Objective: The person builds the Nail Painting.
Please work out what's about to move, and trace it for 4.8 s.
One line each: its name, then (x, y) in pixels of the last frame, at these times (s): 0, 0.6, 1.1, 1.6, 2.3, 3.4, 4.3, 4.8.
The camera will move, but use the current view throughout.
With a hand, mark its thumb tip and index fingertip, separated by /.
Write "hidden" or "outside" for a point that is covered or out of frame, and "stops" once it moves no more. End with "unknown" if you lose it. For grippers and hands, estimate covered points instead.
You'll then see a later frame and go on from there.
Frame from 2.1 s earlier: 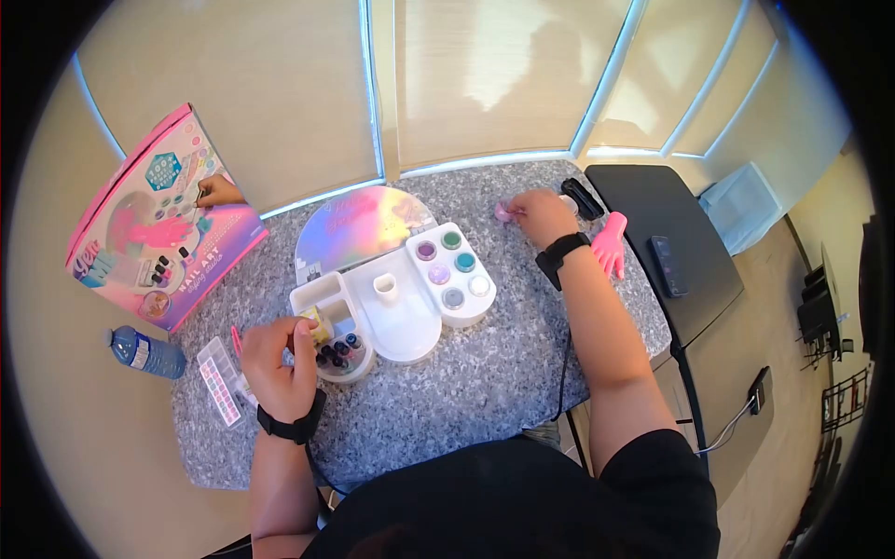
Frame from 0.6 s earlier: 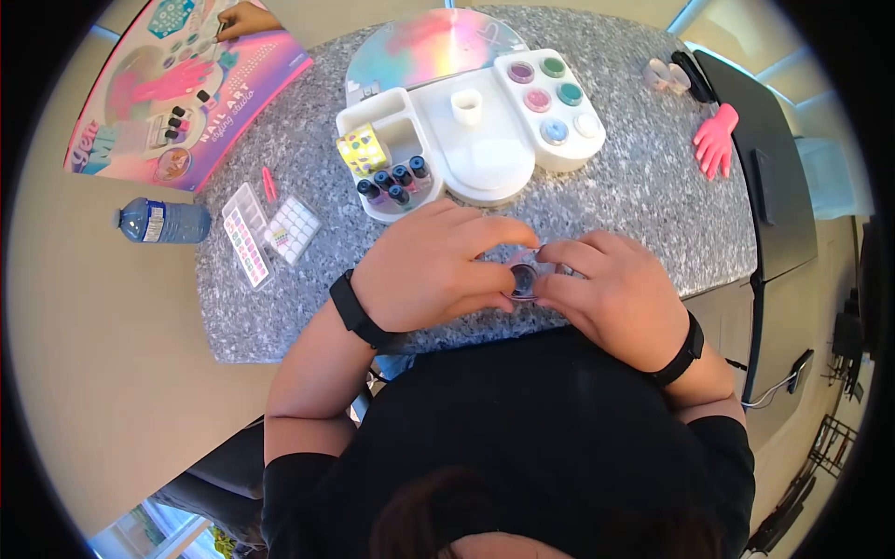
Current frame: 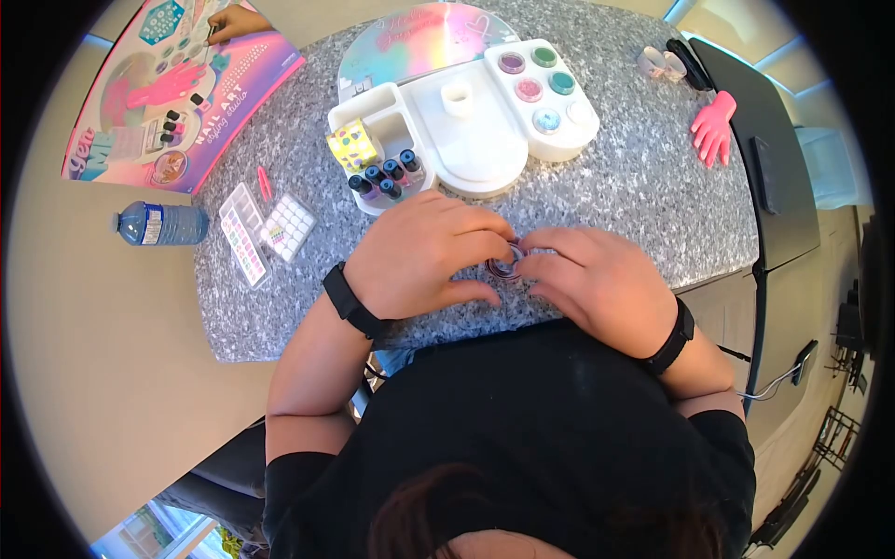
pink nail foil roll: (505, 261) (518, 239) (517, 236) (519, 245) (513, 238) (522, 208) (528, 258) (530, 276)
white patterned nail foil roll: (660, 64) (660, 66) (606, 153) (549, 223) (513, 235) (521, 206) (557, 202) (548, 257)
left hand: (492, 291)/(501, 257) (491, 254)/(497, 228) (475, 210)/(484, 187) (503, 258)/(525, 225) (478, 259)/(478, 231) (496, 244)/(507, 213) (504, 277)/(529, 248) (510, 289)/(519, 265)
right hand: (541, 288)/(530, 268) (665, 71)/(665, 49) (654, 170)/(646, 161) (600, 240)/(587, 236) (551, 255)/(557, 234) (551, 225)/(555, 202) (589, 227)/(589, 212) (572, 285)/(580, 269)

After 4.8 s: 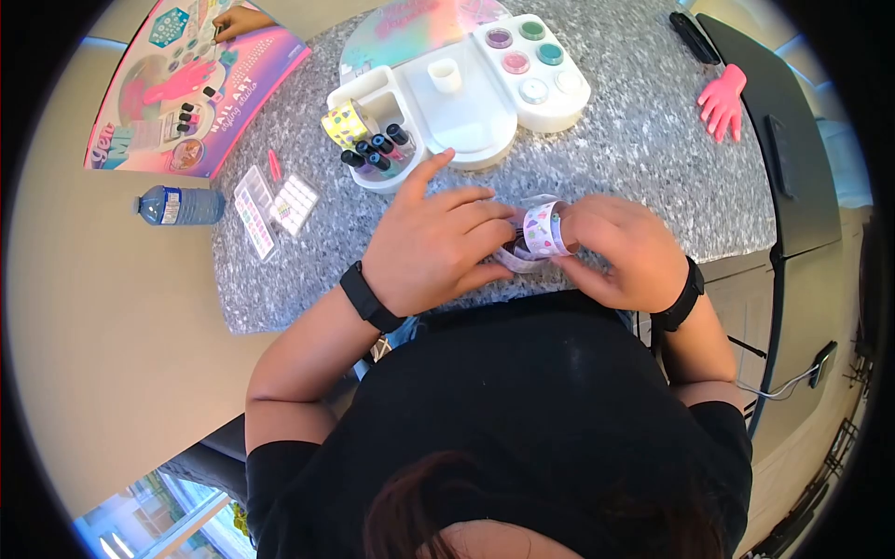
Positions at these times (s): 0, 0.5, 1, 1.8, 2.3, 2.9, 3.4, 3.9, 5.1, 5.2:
pink nail foil roll: (517, 245) (517, 234) (515, 224) (516, 231) (518, 220) (516, 226) (515, 228) (517, 233) (449, 158) (414, 113)
white patterned nail foil roll: (544, 229) (538, 240) (545, 221) (553, 227) (528, 246) (518, 235) (521, 231) (521, 235) (466, 141) (430, 98)
left hand: (499, 259)/(505, 233) (502, 260)/(506, 236) (496, 247)/(500, 226) (502, 263)/(517, 208) (516, 260)/(529, 228) (481, 247)/(470, 233) (484, 245)/(474, 232) (492, 253)/(481, 231) (432, 201)/(422, 175) (380, 183)/(356, 154)
right hand: (560, 254)/(564, 236) (563, 261)/(554, 253) (573, 245)/(558, 232) (576, 250)/(562, 240) (557, 255)/(543, 249) (562, 250)/(554, 245) (566, 260)/(550, 250) (560, 262)/(546, 256) (476, 166)/(451, 127) (441, 116)/(420, 80)

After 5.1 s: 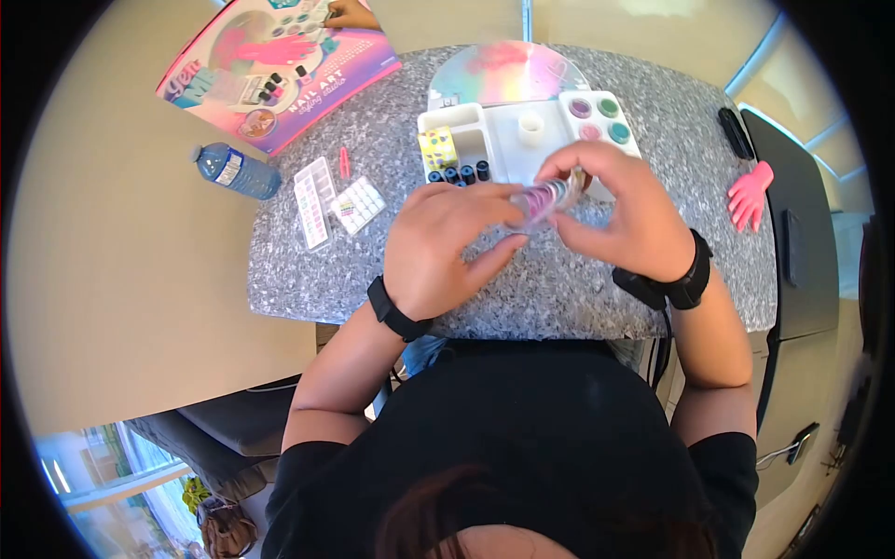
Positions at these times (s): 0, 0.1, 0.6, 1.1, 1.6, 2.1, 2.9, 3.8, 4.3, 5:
pink nail foil roll: (536, 204) (516, 158) (471, 139) (490, 174) (498, 193) stops
white patterned nail foil roll: (554, 194) (534, 150) (472, 138) (494, 172) (500, 192) stops
white nail studio base: (531, 145) (531, 145) (531, 145) (545, 176) stops
clear nail tips case: (316, 196) (316, 196) (316, 196) (316, 192) (322, 167) (329, 115) (451, 136) (429, 130) stops
white adhesive tab sheet: (357, 204) (357, 204) (357, 204) (357, 204) (357, 204) (357, 204) hidden (374, 177) (387, 146) (384, 257)
left hand: (509, 236)/(512, 212) (472, 208)/(466, 178) (323, 210)/(315, 191) (308, 180)/(286, 172) (335, 167)/(308, 147) (336, 107)/(312, 82) (447, 138)/(435, 106) (385, 197)/(339, 124) (415, 169)/(313, 107) (392, 222)/(375, 164)
right hand: (558, 216)/(548, 179) (539, 168)/(531, 132) (474, 153)/(456, 122) (496, 193)/(469, 155) (531, 202)/(498, 155) (591, 233)/(577, 193) (583, 240)/(578, 203) (581, 228)/(574, 187) (419, 143)/(424, 118) (462, 140)/(457, 125)

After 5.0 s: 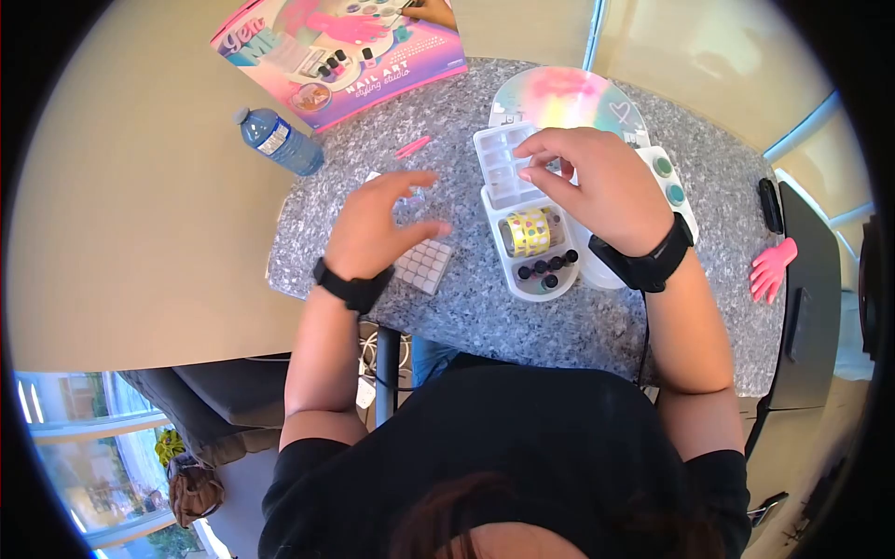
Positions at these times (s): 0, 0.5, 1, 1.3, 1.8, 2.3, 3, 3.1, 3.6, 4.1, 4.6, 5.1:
white adhesive tab sheet: (424, 264) (426, 265) (500, 155) (519, 176) (516, 185) (508, 194) hidden hidden hidden hidden hidden hidden
colorful nail sticker sheet: (372, 180) (372, 180) (372, 180) (372, 180) (372, 180) (372, 180) (388, 182) (413, 171) (488, 165) (476, 171) (509, 177) (509, 187)
left hand: (438, 231)/(432, 169) (421, 268)/(431, 228) (482, 163)/(466, 145) (477, 143)/(469, 133) (482, 162)/(474, 147) (436, 170)/(419, 148) (388, 204)/(364, 189) (409, 199)/(383, 184) (473, 175)/(436, 155) (472, 188)/(452, 159) (491, 189)/(477, 150) (406, 196)/(391, 173)
right hand: (531, 170)/(528, 153) (524, 190)/(520, 169) (522, 175)/(520, 144) (541, 163)/(539, 138) (523, 173)/(514, 162) (521, 191)/(514, 187) (519, 197)/(510, 181) (504, 204)/(504, 187) (518, 176)/(531, 174) (533, 175)/(537, 156) (526, 180)/(526, 160) (524, 187)/(524, 166)

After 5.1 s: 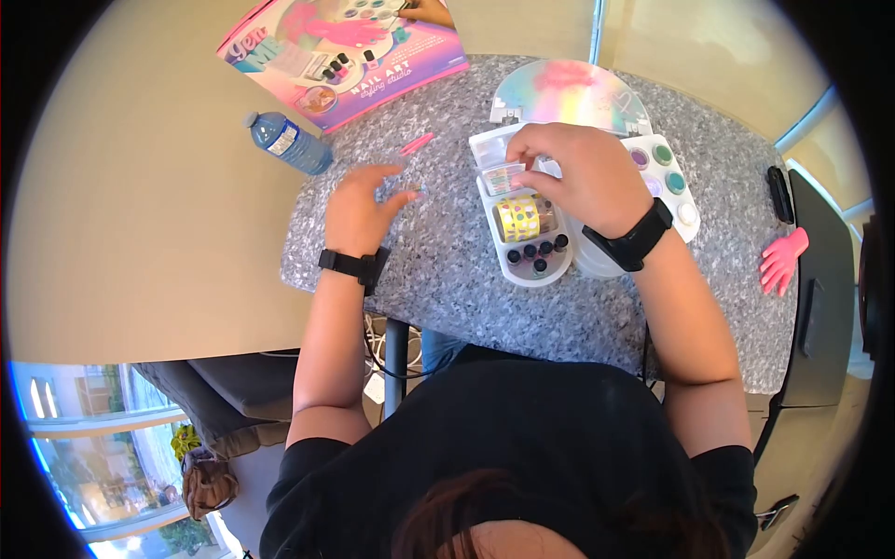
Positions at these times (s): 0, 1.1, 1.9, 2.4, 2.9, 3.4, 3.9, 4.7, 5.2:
white nail studio base: (587, 211) (587, 211) (587, 211) (587, 211) (587, 211) (587, 211) (587, 211) (587, 211) (599, 183)
pink tweezers: (417, 144) (432, 157) (542, 211) (557, 211) (553, 213) (556, 166) (540, 173) (555, 129) (555, 129)
left hand: (410, 191)/(395, 170) (430, 172)/(418, 166) (501, 235)/(488, 217) (518, 246)/(503, 219) (526, 244)/(512, 221) (497, 211)/(484, 174) (480, 215)/(469, 178) (453, 153)/(464, 152) (471, 105)/(483, 105)
right hand: (519, 178)/(518, 157) (566, 215)/(572, 193) (549, 219)/(551, 194) (557, 219)/(566, 192) (554, 218)/(558, 197) (564, 170)/(563, 149) (547, 173)/(545, 161) (677, 148)/(682, 136) (691, 164)/(690, 159)

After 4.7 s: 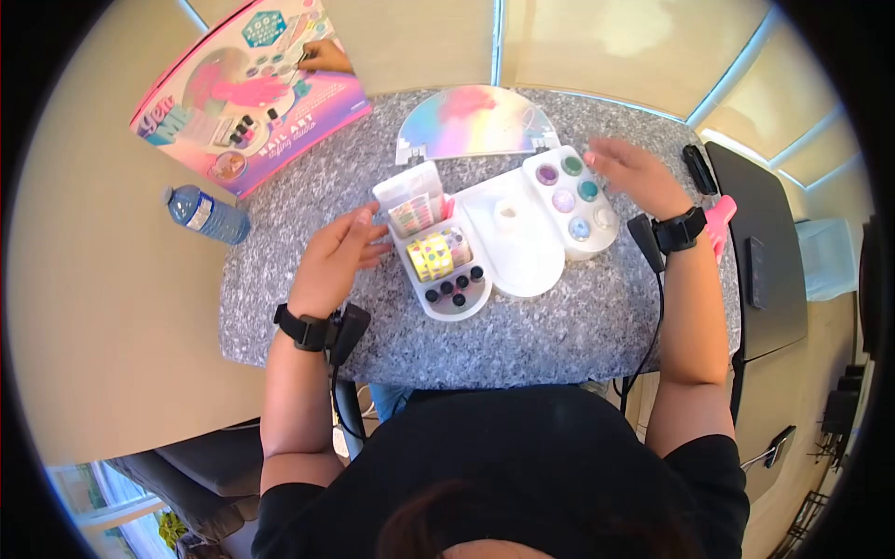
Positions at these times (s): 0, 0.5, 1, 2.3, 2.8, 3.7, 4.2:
white nail studio base: (509, 232) (512, 206) stops
holographic backdrop panel: (475, 122) (475, 122) (475, 122) (475, 122) (475, 122) (500, 98) (501, 98)
pink practice hand: (719, 224) (719, 224) (713, 220) (510, 176) (517, 192) stops
left hand: (363, 206)/(375, 201) (375, 153)/(388, 149) (334, 146)/(351, 138) (360, 153)/(389, 155) (348, 127)/(369, 134) (410, 128)/(420, 115) (413, 137)/(422, 120)
right hand: (586, 154)/(590, 140) (602, 166)/(601, 160) (690, 226)/(718, 210) (492, 227)/(507, 167) (606, 95)/(588, 88) (596, 122)/(575, 121) (589, 123)/(578, 115)

